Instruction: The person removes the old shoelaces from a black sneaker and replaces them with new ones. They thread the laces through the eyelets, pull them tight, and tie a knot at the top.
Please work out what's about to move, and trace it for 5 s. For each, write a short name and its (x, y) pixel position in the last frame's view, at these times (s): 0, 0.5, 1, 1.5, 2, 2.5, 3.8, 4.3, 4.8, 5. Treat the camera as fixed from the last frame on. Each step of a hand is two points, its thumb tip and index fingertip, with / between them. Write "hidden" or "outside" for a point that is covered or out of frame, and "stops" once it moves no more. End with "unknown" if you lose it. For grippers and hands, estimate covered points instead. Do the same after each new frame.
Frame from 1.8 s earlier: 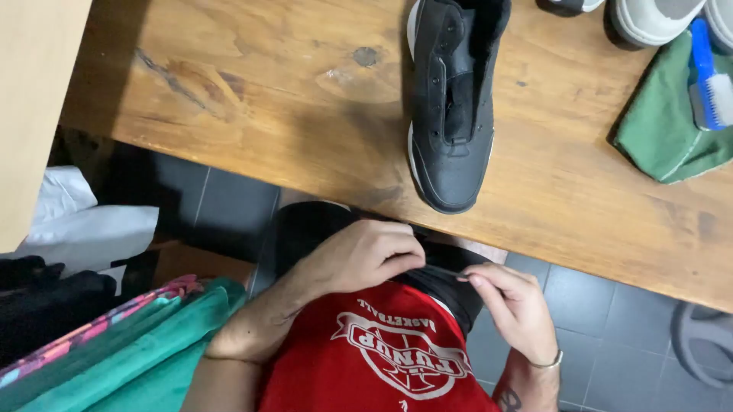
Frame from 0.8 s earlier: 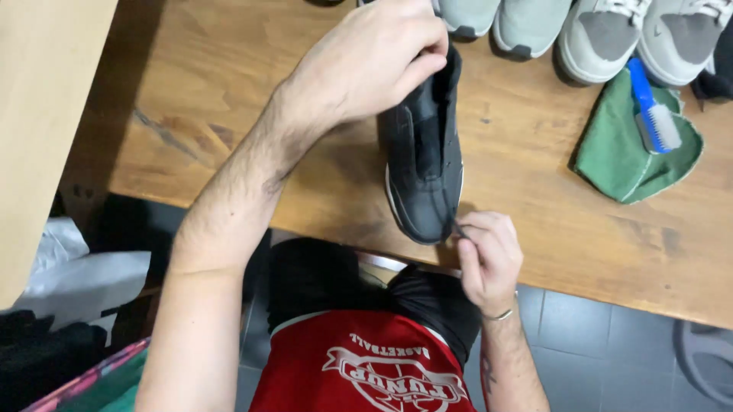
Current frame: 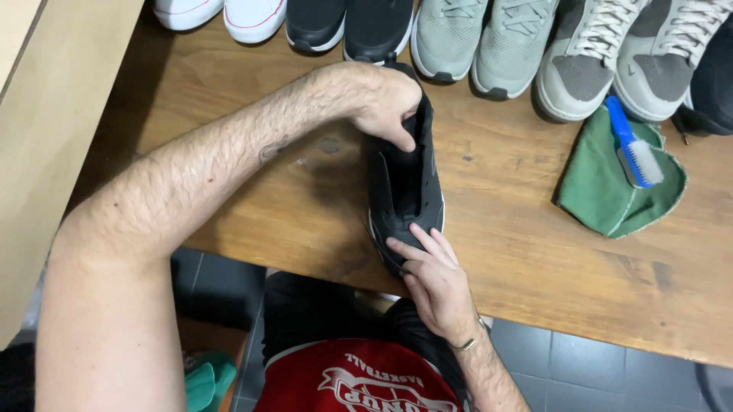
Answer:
black shoelace: (401, 272) (399, 272) (381, 271) (453, 236) (473, 247) (467, 246) (442, 278) (424, 263) (399, 234) (402, 235)
left hand: (410, 149)/(378, 125) (403, 108)/(398, 117) (419, 132)/(411, 105) (412, 152)/(424, 95) (407, 147)/(420, 99) (411, 148)/(414, 134) (409, 203)/(424, 179) (378, 172)/(372, 167) (391, 231)/(383, 221) (403, 230)/(399, 220)
right hand: (411, 272)/(402, 274) (410, 271)/(401, 273) (394, 279)/(387, 282) (455, 250)/(458, 227) (447, 229)/(455, 228) (449, 225)/(440, 217) (422, 209)/(421, 185) (405, 211)/(411, 184) (397, 234)/(390, 227) (402, 241)/(400, 236)

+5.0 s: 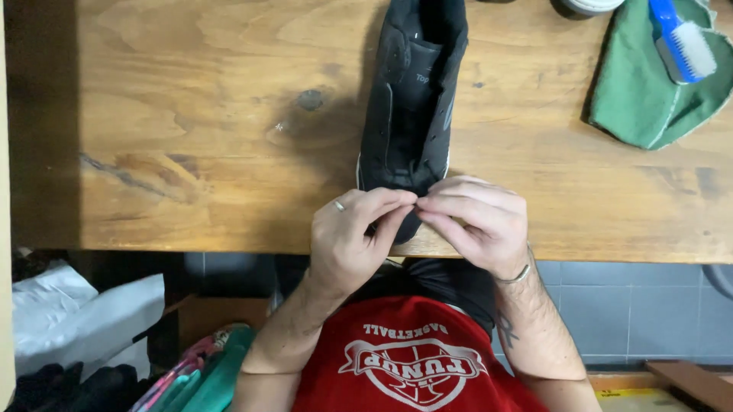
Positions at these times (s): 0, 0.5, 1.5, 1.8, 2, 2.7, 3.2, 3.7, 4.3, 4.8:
black sneaker: (410, 112) (418, 105) (422, 106) (420, 100) (416, 106) (417, 85) (409, 80) (405, 85) (412, 97) (410, 104)
black shoelace: (417, 206) (460, 232) (473, 244) (472, 247) (463, 237) (457, 215) (408, 170) (429, 209) (443, 227) (449, 236)
left hand: (417, 201)/(412, 191) (408, 181)/(405, 164) (405, 183)/(403, 170) (403, 185)/(401, 172) (401, 183)/(399, 170) (404, 184)/(403, 163) (399, 178)/(397, 155) (392, 174)/(394, 162) (393, 165)/(391, 167) (388, 169)/(381, 170)
right hand: (417, 212)/(414, 208) (425, 174)/(423, 171) (424, 174)/(426, 175) (422, 176)/(425, 175) (419, 177)/(420, 174) (418, 166)/(413, 166) (419, 170)/(411, 172) (416, 169)/(418, 167) (414, 177)/(410, 149) (408, 191)/(410, 157)

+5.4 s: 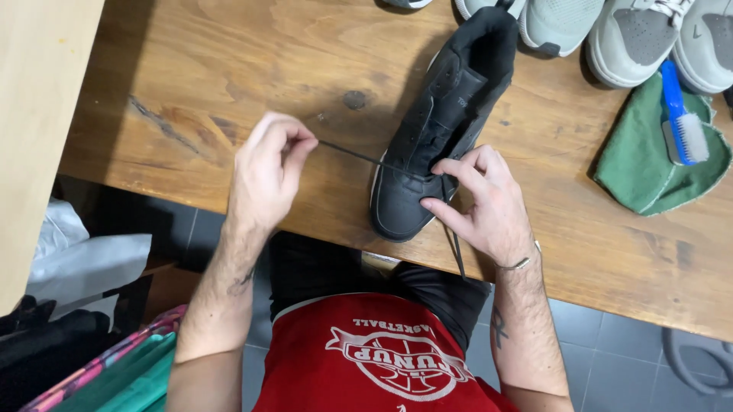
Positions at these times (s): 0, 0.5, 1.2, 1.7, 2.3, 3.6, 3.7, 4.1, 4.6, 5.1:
black shoelace: (415, 177) (441, 217) (444, 240) (446, 243) (444, 231) (441, 231) (440, 231) (438, 229) (442, 228) (447, 216)
left hand: (316, 139)/(309, 141) (395, 199)/(395, 199) (419, 141)/(388, 145) (410, 139)/(395, 148) (410, 138)/(393, 150) (403, 137)/(386, 151) (405, 137)/(386, 150) (404, 150)/(398, 146) (397, 161)/(394, 159) (354, 123)/(366, 130)
right hand: (424, 199)/(434, 170) (405, 205)/(406, 181) (426, 169)/(424, 161) (420, 162)/(415, 156) (418, 162)/(417, 157) (421, 161)/(418, 158) (417, 162)/(414, 158) (418, 167)/(407, 161) (428, 160)/(422, 139) (440, 156)/(444, 152)

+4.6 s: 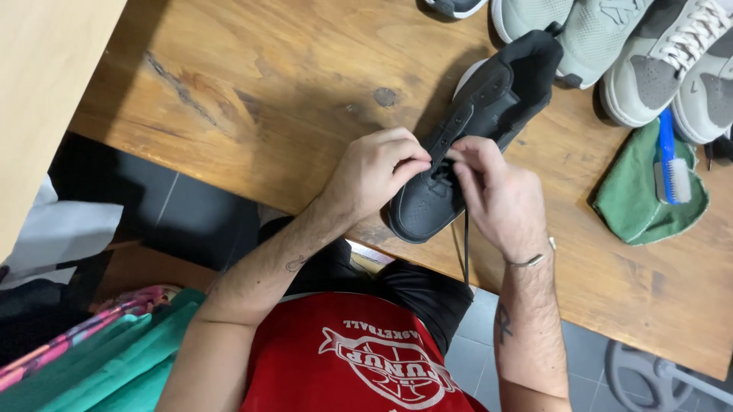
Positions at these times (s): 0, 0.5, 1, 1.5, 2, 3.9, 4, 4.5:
black sneaker: (472, 133) (475, 131) (479, 129) (492, 145) (499, 151) (491, 160) stops
black shoelace: (466, 235) (471, 223) (473, 218) (493, 216) (415, 165) (619, 251) (571, 239) (653, 252)
left hand: (429, 164)/(426, 161) (394, 120)/(403, 129) (387, 101)/(393, 111) (359, 57)/(366, 67) (340, 83)/(347, 82) (449, 192)/(418, 204) (451, 192)/(430, 198) (452, 179)/(415, 191)
right hand: (461, 167)/(459, 146) (478, 164)/(478, 162) (481, 163)/(485, 166) (499, 173)/(515, 185) (502, 181)/(512, 190) unknown

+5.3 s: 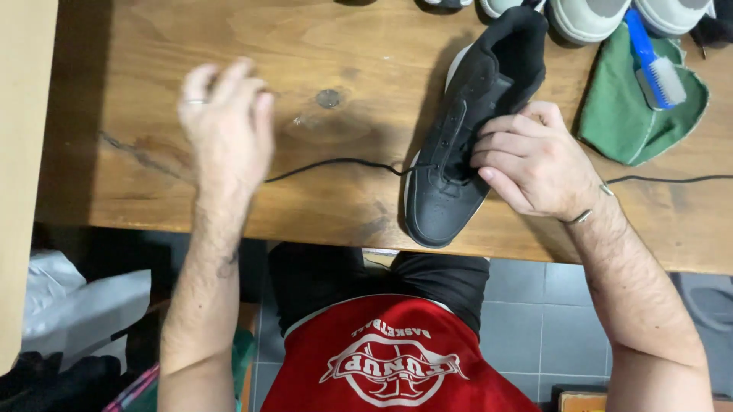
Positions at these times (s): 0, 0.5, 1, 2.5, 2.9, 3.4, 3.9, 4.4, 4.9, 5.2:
black sneaker: (470, 128) (471, 120) (483, 121) (347, 109) (345, 108) (303, 88) (273, 107) (283, 104) stops
black shoelace: (395, 171) (318, 168) (394, 146) (453, 153) (490, 217) (565, 195) (577, 178) (613, 172) (578, 157) (594, 154)
left hand: (269, 100)/(267, 90) (431, 143)/(392, 160) (288, 129)/(264, 152) (481, 285)/(506, 257) (515, 274)/(546, 268) (411, 192)/(415, 138) (409, 177)/(408, 96) (554, 200)/(586, 186) (631, 175)/(634, 184) (665, 182)/(656, 181)
right hand: (480, 164)/(476, 160) (482, 164)/(483, 157) (489, 156)/(487, 146) (470, 172)/(467, 170) (535, 233)/(504, 241) (644, 229)/(627, 237) (704, 202)/(680, 210) (711, 211)/(705, 211) (724, 220)/(726, 219) (731, 218)/(732, 216)

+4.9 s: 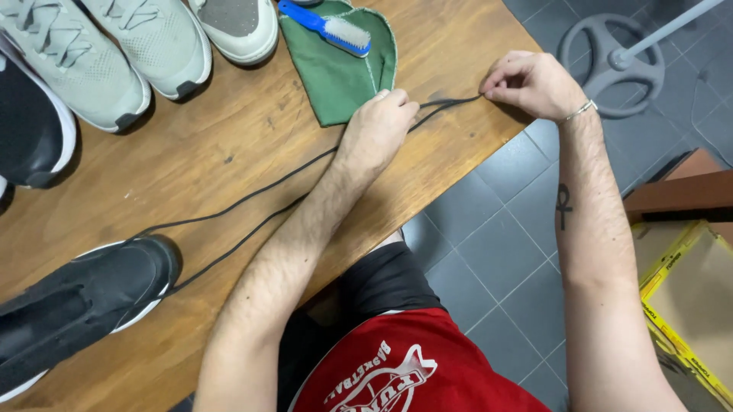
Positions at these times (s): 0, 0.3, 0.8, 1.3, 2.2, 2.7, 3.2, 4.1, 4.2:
black sneaker: (66, 315) (66, 315) (66, 315) (66, 315) (66, 315) (66, 315) (68, 305) (46, 311) (40, 313)
black shoelace: (298, 172) (313, 155) (319, 147) (312, 145) (245, 194) (245, 194) (210, 214) (205, 205) (207, 203)
left hand: (394, 120)/(399, 125) (431, 97)/(424, 103) (438, 87)/(432, 90) (431, 107)/(438, 104) outside outside (54, 276)/(72, 289) (40, 284)/(67, 297) (41, 286)/(65, 297)
right hand: (485, 95)/(485, 94) (487, 90)/(487, 89) (478, 79)/(478, 81) (471, 85)/(473, 81) (516, 49)/(506, 58) (106, 238)/(107, 236) (67, 259)/(88, 252) (50, 210)/(85, 219) (54, 223)/(96, 227)

